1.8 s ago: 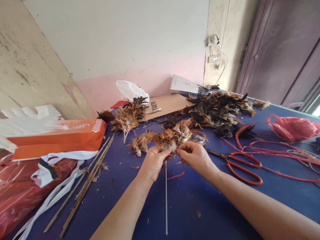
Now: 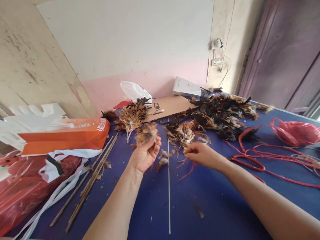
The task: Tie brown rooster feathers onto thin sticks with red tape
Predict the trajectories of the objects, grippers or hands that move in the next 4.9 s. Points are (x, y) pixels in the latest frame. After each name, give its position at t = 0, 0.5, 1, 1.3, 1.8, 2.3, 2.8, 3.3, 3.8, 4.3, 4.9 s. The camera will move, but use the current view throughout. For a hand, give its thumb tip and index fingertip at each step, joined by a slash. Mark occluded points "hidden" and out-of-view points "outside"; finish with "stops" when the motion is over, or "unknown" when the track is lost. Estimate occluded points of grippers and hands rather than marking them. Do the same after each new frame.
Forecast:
brown feather bundle: (146, 135) (162, 138) (182, 150) (184, 144) (167, 138) (177, 142) (182, 148) (174, 146) (196, 163) (178, 147) (185, 148)
short strip of red tape: (187, 173) (182, 174) (184, 181) (184, 181) (182, 174) (183, 178) (184, 177) (183, 178) (185, 184) (183, 179) (184, 180)
left hand: (154, 139)/(155, 136) (170, 143)/(172, 146) (186, 157)/(186, 166) (184, 153)/(186, 162) (171, 144)/(172, 152) (179, 149)/(182, 153) (180, 153)/(177, 163) (175, 154)/(177, 161) (190, 164)/(192, 172) (177, 151)/(178, 158) (184, 158)/(188, 164)
right hand: (186, 154)/(188, 155) (180, 151)/(178, 155) (178, 155)/(182, 160) (181, 150)/(183, 153) (184, 151)/(182, 144) (183, 157)/(188, 165) (181, 154)/(185, 160) (181, 159)/(181, 162) (188, 154)/(189, 158) (181, 157)/(181, 161) (183, 157)/(181, 162)

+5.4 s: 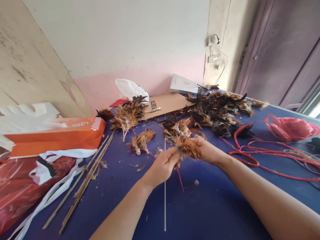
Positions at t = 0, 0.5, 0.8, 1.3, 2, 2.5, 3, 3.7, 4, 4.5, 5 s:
brown feather bundle: (187, 147) (175, 140) (174, 141) (174, 160) (173, 158) (176, 163) (177, 159) (176, 158) (176, 158) (179, 163) (177, 162)
short strip of red tape: (180, 178) (179, 177) (179, 177) (179, 177) (168, 180) (168, 183) (167, 183) (167, 182) (166, 184) (164, 188) (164, 191)
left hand: (181, 154)/(182, 163) (172, 147)/(173, 155) (174, 148)/(175, 156) (178, 153)/(176, 162) (172, 150)/(174, 156) (179, 160)/(178, 162) (181, 161)/(179, 162) (178, 158)/(174, 158) (178, 161)/(174, 157) (178, 163)/(177, 160) (176, 159)/(178, 162)
right hand: (183, 150)/(185, 154) (176, 151)/(182, 159) (176, 151)/(181, 161) (178, 156)/(178, 162) (179, 161)/(182, 166) (178, 160)/(180, 163) (177, 150)/(178, 156) (179, 157)/(179, 160) (180, 158)/(179, 161) (183, 160)/(176, 160) (183, 160)/(176, 161)

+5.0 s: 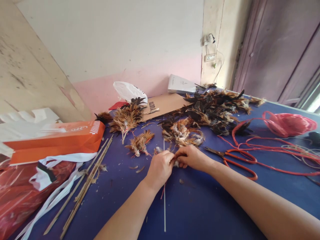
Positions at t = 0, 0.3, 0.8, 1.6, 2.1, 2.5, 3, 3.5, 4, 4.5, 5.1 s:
brown feather bundle: (176, 162) (177, 161) (175, 158) (176, 160) (175, 155) (174, 155) (175, 156) (175, 155) (171, 144) (174, 145) (141, 138)
short strip of red tape: (163, 191) (163, 191) hidden hidden (152, 189) (153, 190) (152, 189) (150, 187) hidden hidden (152, 180)
left hand: (174, 159)/(176, 162) (175, 158)/(176, 160) (171, 157)/(174, 158) (175, 158)/(177, 159) (171, 158)/(172, 162) (170, 159)/(172, 162) (170, 159)/(171, 162) (171, 158)/(170, 161) (171, 153)/(166, 151) (173, 153)/(173, 148) (147, 141)/(146, 141)
right hand: (181, 160)/(174, 161) (182, 159)/(177, 160) (182, 156)/(178, 155) (181, 158)/(177, 159) (184, 155)/(181, 156) (183, 156)/(180, 156) (182, 155)/(182, 157) (182, 153)/(182, 156) (180, 147)/(178, 143) (175, 151)/(172, 144) (175, 152)/(174, 147)

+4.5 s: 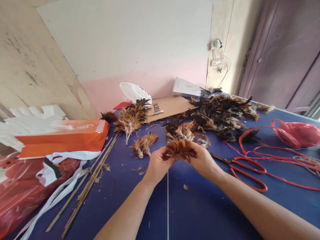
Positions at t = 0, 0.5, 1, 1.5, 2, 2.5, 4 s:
brown feather bundle: (181, 149) (146, 139) (135, 146) (133, 146) stops
short strip of red tape: hidden (156, 184) (156, 184) (165, 168) hidden hidden hidden
left hand: (179, 157)/(178, 152) (152, 143)/(150, 143) (135, 141)/(131, 135) (169, 154)/(170, 158) (175, 157)/(177, 161) (173, 154)/(176, 154) (183, 162)/(184, 160)
right hand: (181, 155)/(178, 148) (180, 157)/(179, 151) (185, 152)/(183, 148) (199, 139)/(199, 140) (193, 154)/(190, 149) (190, 150)/(190, 154) (193, 143)/(195, 142)

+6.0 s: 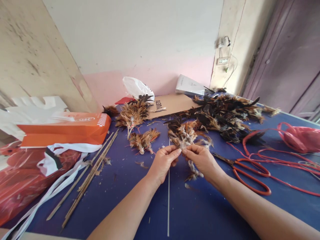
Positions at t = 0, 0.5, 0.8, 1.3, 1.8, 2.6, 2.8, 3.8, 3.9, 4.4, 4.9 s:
short strip of red tape: hidden hidden hidden hidden (166, 168) (168, 166) (169, 167) (174, 172) (174, 173) (174, 172) (175, 166)
small bunch of brown-grey feathers: (179, 144) (174, 143) (177, 147) (172, 144) (169, 141) (172, 141) (174, 143) (180, 146) (180, 145) (178, 146) (174, 141)
loose grey-brown feather tuft: hidden hidden hidden (202, 148) (202, 148) (202, 145) (208, 137) (184, 145) (184, 145) (183, 146) (179, 144)
left hand: (182, 150)/(182, 151) (178, 148)/(177, 153) (181, 150)/(179, 155) (177, 149)/(176, 152) (173, 146)/(172, 149) (176, 148)/(176, 153) (178, 149)/(178, 154) (182, 152)/(181, 154) (183, 153)/(182, 155) (179, 151)/(178, 152) (175, 147)/(175, 149)
right hand: (183, 149)/(183, 154) (182, 155)/(181, 154) (182, 157)/(182, 158) (197, 139)/(197, 141) (206, 140)/(204, 140) (210, 143)/(209, 146) (208, 134)/(207, 138) (184, 146)/(186, 150) (182, 147)/(184, 151) (187, 143)/(185, 149) (180, 150)/(182, 151)

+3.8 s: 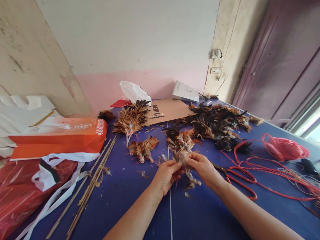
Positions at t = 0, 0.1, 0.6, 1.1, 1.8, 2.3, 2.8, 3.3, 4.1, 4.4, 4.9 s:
short strip of red tape: (177, 183) (177, 184) (177, 183) (177, 177) (178, 177) (178, 179) (177, 183) (177, 182) (176, 185) stops
small bunch of brown-grey feathers: (181, 157) (181, 157) (179, 158) (176, 153) (172, 152) (177, 154) (180, 158) (181, 157) (181, 159) stops
left hand: (183, 164)/(182, 165) (184, 165)/(184, 166) (181, 163)/(180, 163) (177, 159)/(176, 161) (175, 157)/(175, 158) (180, 161)/(180, 162) (183, 165)/(184, 165) (181, 163)/(181, 164) (184, 166)/(184, 167) (186, 168)/(185, 169) (186, 167)/(185, 170)
right hand: (185, 158)/(187, 162) (184, 159)/(185, 162) (188, 156)/(186, 161) (182, 162)/(184, 162) (194, 153)/(195, 154) (192, 153)/(194, 155) (188, 157)/(187, 156) (192, 155)/(190, 157) (189, 157)/(189, 159) (188, 158)/(188, 159) (187, 158)/(187, 161)

